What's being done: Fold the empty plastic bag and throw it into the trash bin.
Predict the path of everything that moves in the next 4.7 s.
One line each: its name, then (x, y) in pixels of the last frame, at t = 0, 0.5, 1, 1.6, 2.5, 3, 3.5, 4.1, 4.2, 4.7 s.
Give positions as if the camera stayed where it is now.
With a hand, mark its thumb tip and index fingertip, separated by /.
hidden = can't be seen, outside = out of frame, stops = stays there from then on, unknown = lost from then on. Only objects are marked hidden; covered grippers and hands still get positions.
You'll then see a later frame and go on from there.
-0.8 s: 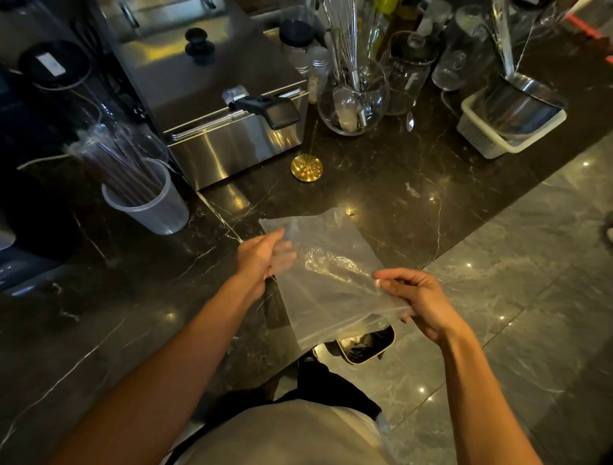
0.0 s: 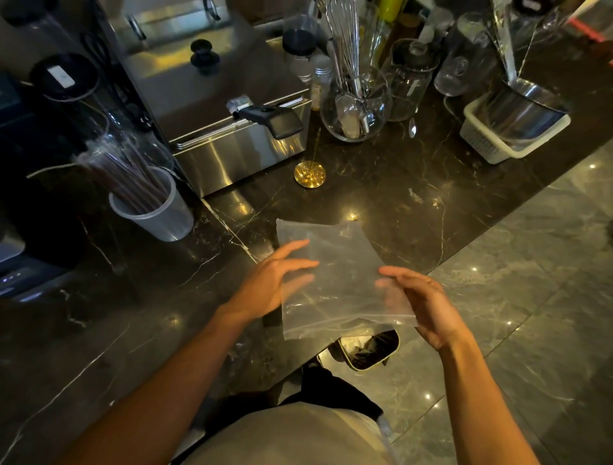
clear plastic bag: (337, 281) (338, 275) (340, 249) (333, 267) (333, 288) (349, 271) (347, 259) (352, 262) (354, 265) (361, 265)
left hand: (307, 280)/(316, 255) (300, 286)/(311, 265) (303, 267)/(307, 261) (305, 284)/(304, 272) (305, 262)/(309, 249) (311, 236)/(310, 235) (323, 251)/(327, 262) (330, 254)/(336, 253) (333, 260)/(340, 254) (342, 259)/(347, 256)
right hand: (397, 283)/(380, 271) (371, 284)/(365, 270) (382, 275)/(369, 278) (371, 293)/(375, 293) (363, 275)/(378, 257) (367, 267)/(366, 269) (380, 252)/(372, 275) (377, 269)/(369, 273) (379, 270)/(370, 271) (388, 270)/(379, 271)

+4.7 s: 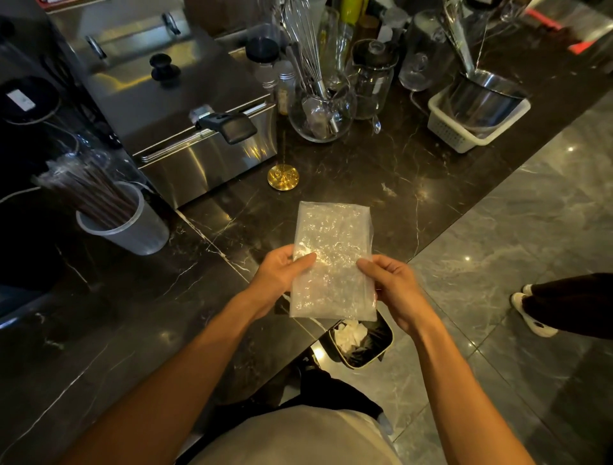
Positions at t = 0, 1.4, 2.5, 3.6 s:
clear plastic bag: (333, 261) (347, 275) (394, 314) (383, 345)
left hand: (314, 256)/(319, 254) (324, 254)/(337, 249) (375, 315)/(375, 299) (372, 352)/(374, 354)
right hand: (360, 264)/(353, 266) (374, 262)/(357, 265) (422, 330)/(418, 341) (403, 349)/(402, 348)

